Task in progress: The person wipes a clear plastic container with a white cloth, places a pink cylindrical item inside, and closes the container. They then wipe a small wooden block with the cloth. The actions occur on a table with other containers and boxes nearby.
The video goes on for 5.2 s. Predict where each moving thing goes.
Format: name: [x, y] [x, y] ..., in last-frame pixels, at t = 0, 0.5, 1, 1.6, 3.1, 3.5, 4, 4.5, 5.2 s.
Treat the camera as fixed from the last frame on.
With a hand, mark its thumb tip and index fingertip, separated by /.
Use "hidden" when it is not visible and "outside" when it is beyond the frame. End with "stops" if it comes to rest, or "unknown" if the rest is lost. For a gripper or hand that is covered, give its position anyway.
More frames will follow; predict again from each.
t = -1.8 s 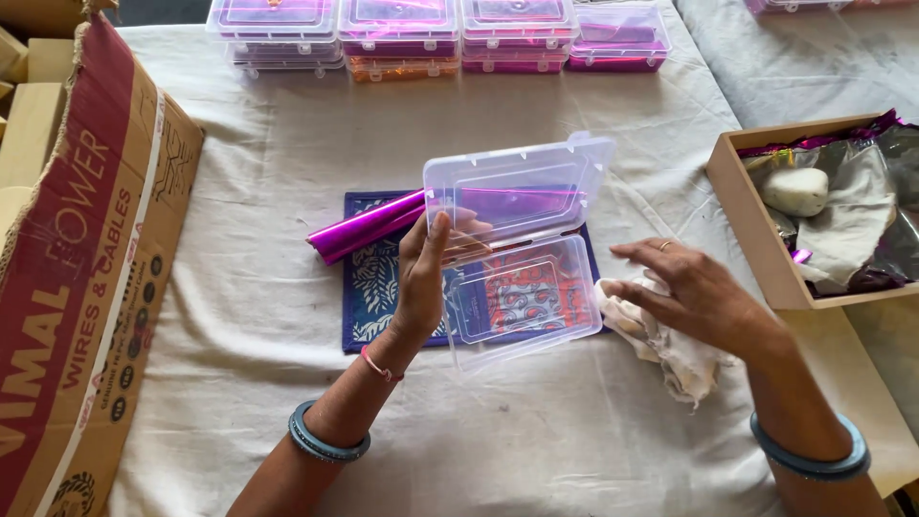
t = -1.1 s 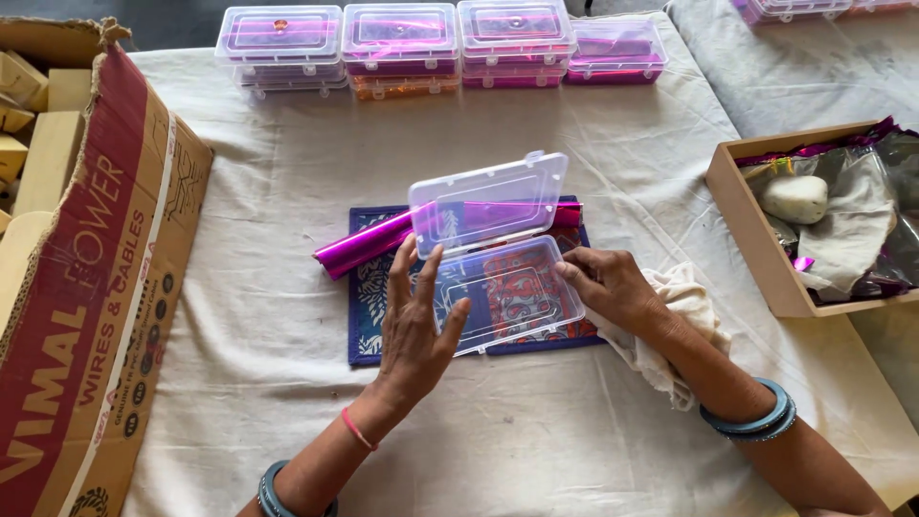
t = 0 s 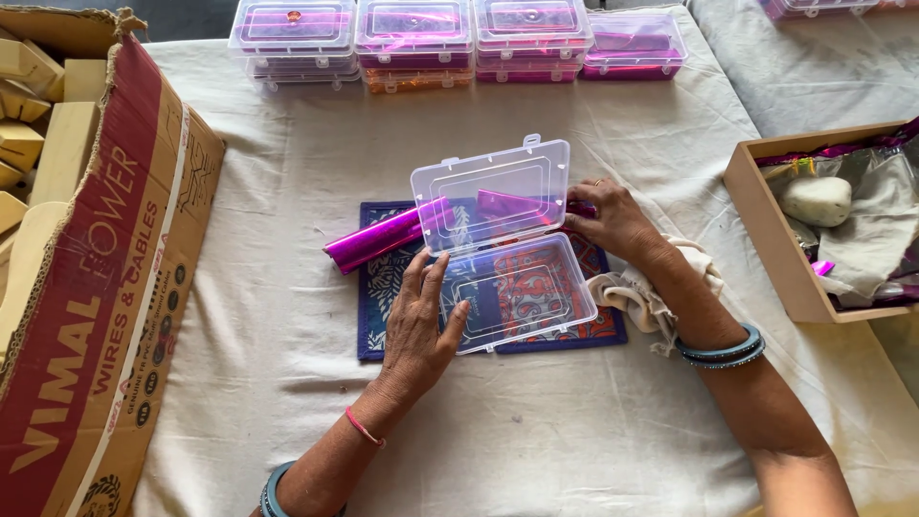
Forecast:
crinkled pink-red foil roll: [537, 207] [569, 206] [589, 236] [493, 284] [490, 275] [489, 275] stops
right hand: [558, 221]/[562, 203] [591, 220]/[597, 212] [628, 257]/[621, 247] [534, 290]/[535, 269] [529, 273]/[518, 245] [529, 267]/[523, 252] [525, 268]/[521, 256] [513, 275]/[508, 261] [512, 277]/[504, 259]

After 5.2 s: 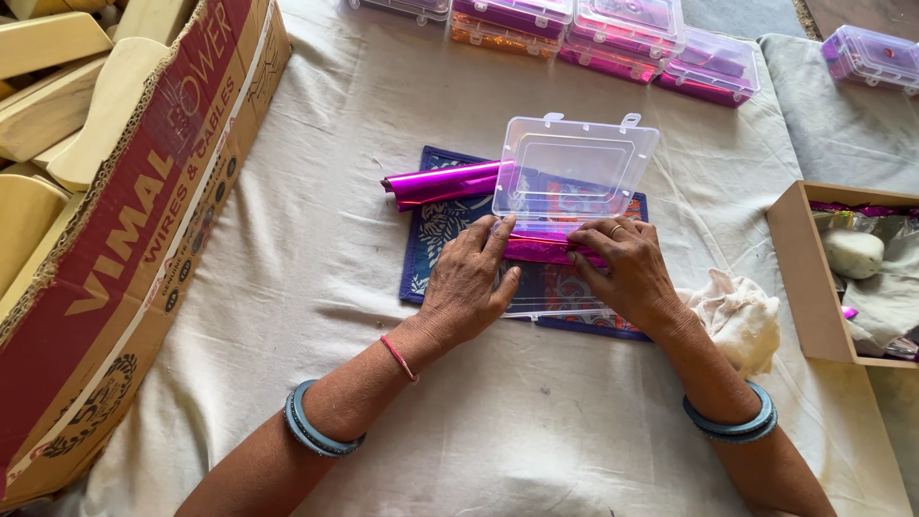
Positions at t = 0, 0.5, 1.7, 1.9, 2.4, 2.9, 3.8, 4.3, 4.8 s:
clear plastic container with hinged lid: [566, 221] [565, 221] [575, 214] [583, 207] [579, 227] [588, 232] stops
crinkled pink-red foil roll: [554, 248] [553, 248] [590, 245] [538, 249] [552, 258] [560, 262] [572, 261] stops
smooth pink foil roll: [448, 182] [448, 182] [448, 182] [448, 182] [455, 184] [448, 193] [571, 301] stops
left hand: [517, 272]/[507, 214] [515, 271]/[506, 213] [516, 272]/[508, 233] [519, 273]/[511, 228] [519, 270]/[519, 217] [521, 270]/[522, 220] [516, 264]/[518, 221] [548, 307]/[553, 271] [541, 301]/[543, 272]
right hand: [573, 258]/[570, 238] [571, 257]/[569, 236] [468, 223]/[456, 204] [455, 174]/[438, 165] [481, 178]/[459, 168] [469, 204]/[466, 181] [598, 313]/[588, 286] [589, 323]/[579, 303] [589, 312]/[584, 280]

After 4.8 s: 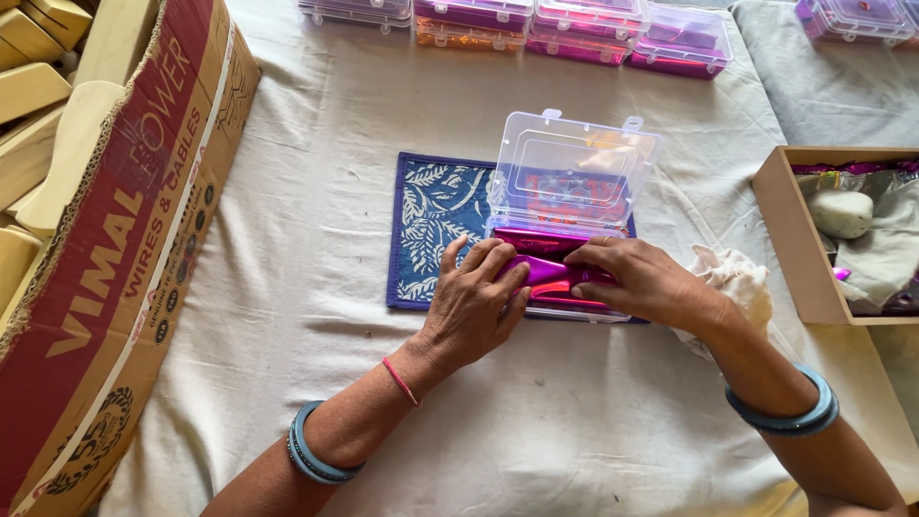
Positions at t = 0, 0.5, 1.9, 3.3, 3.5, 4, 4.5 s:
clear plastic container with hinged lid: [566, 221] [565, 224] [560, 224] [559, 226] [558, 233] [559, 263] [557, 260]
smooth pink foil roll: [553, 283] [561, 283] [566, 288] [569, 289] [570, 288] [575, 280] [575, 280]
left hand: [525, 291]/[524, 262] [524, 291]/[525, 258] [524, 292]/[524, 263] [510, 278]/[502, 265] [509, 276]/[502, 263] [489, 260]/[489, 254] [483, 251]/[480, 249]
right hand: [574, 296]/[568, 265] [606, 296]/[600, 280] [611, 287]/[610, 276] [616, 247]/[631, 200] [618, 244]/[621, 214] [620, 258]/[613, 233] [608, 263]/[612, 230]

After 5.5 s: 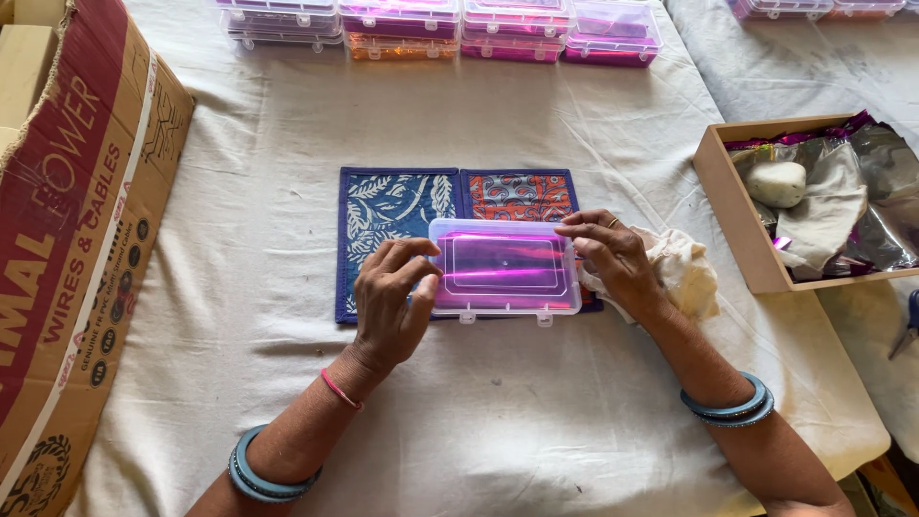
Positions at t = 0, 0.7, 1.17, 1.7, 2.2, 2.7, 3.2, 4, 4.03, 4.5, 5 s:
left hand: [429, 280]/[431, 281] [477, 318]/[457, 268] [478, 318]/[453, 270] [478, 312]/[458, 267] [478, 312]/[457, 268] [486, 315]/[461, 263] [481, 309]/[461, 263] stops
right hand: [581, 247]/[560, 234] [569, 240]/[566, 214] [567, 241]/[566, 216] [567, 239]/[566, 216] [549, 298]/[557, 210] [550, 325]/[553, 221] [548, 324]/[549, 225] [553, 329]/[549, 224] [553, 329]/[549, 224] [546, 324]/[545, 224] [546, 321]/[544, 224]

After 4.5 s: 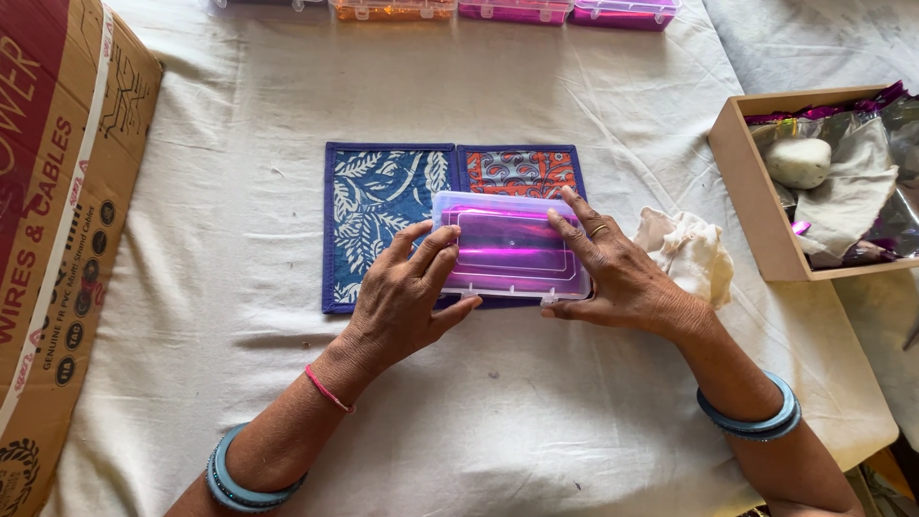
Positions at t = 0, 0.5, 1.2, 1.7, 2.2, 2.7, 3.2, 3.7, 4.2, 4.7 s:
clear plastic container with hinged lid: [510, 247] [510, 245] [509, 245] [503, 212] [495, 171] [488, 172] [491, 174] [489, 165] stops
crinkled pink-red foil roll: [510, 230] [510, 230] [510, 230] [502, 197] [496, 156] [488, 153] stops
smooth pink foil roll: [510, 261] [510, 261] [510, 261] [504, 229] [519, 182] [503, 167] stops
left hand: [478, 301]/[455, 249] [477, 299]/[454, 247] [476, 297]/[454, 244] [475, 267]/[449, 213] [514, 220]/[496, 168] [530, 227]/[531, 179] [529, 230]/[534, 181] [525, 224]/[533, 173] [531, 229]/[532, 177] [529, 215]/[528, 173]
right hand: [547, 316]/[549, 209] [547, 312]/[548, 210] [545, 314]/[548, 209] [538, 277]/[538, 189] [528, 241]/[531, 156] [567, 227]/[531, 160] [565, 232]/[535, 163] [603, 156]/[576, 185] [559, 121]/[557, 176] [528, 136]/[539, 117]

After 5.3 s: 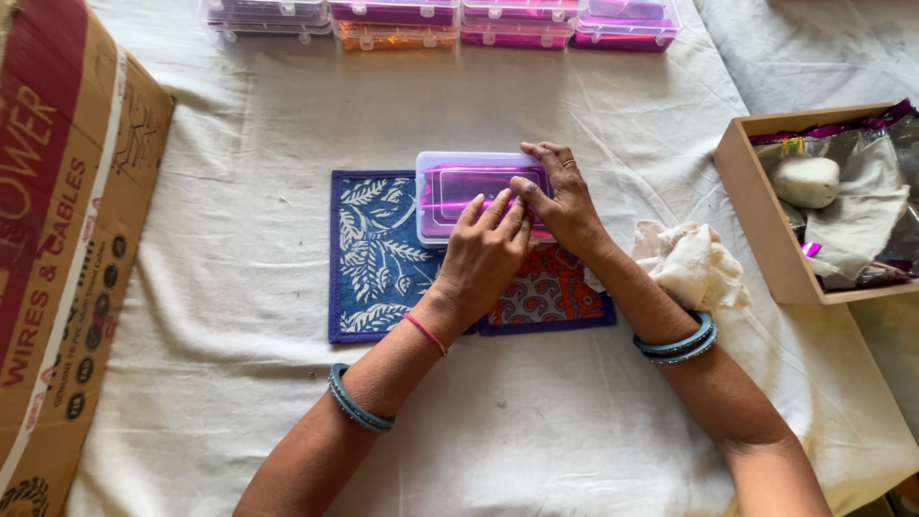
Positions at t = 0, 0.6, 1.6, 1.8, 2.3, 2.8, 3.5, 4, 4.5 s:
clear plastic container with hinged lid: [487, 198] [497, 208] [558, 135] [643, 61] [680, 5] [646, 3] outside stops
crinkled pink-red foil roll: [487, 182] [492, 191] [545, 124] [634, 51] [677, 1] [645, 1] hidden hidden hidden
smooth pink foil roll: [462, 215] [493, 218] [555, 159] [638, 88] [674, 22] [643, 21] hidden hidden hidden
white cloth: [689, 264] [689, 264] [689, 264] [689, 264] [689, 264] [689, 264] [689, 264] [753, 316] [743, 305]
left hand: [523, 237]/[526, 208] [438, 187]/[408, 159] [431, 183]/[429, 172] [451, 192]/[449, 181] [464, 217]/[465, 208] [467, 218]/[469, 210] [473, 211]/[473, 203] [482, 232]/[478, 223] [479, 236]/[471, 231]
right hand: [517, 180]/[525, 147] [555, 163]/[557, 188] [617, 130]/[617, 128] [699, 65]/[699, 77] [726, 3]/[727, 22] [684, 4]/[700, 9] [639, 161]/[651, 138] [691, 326]/[720, 294] [718, 289]/[738, 276]

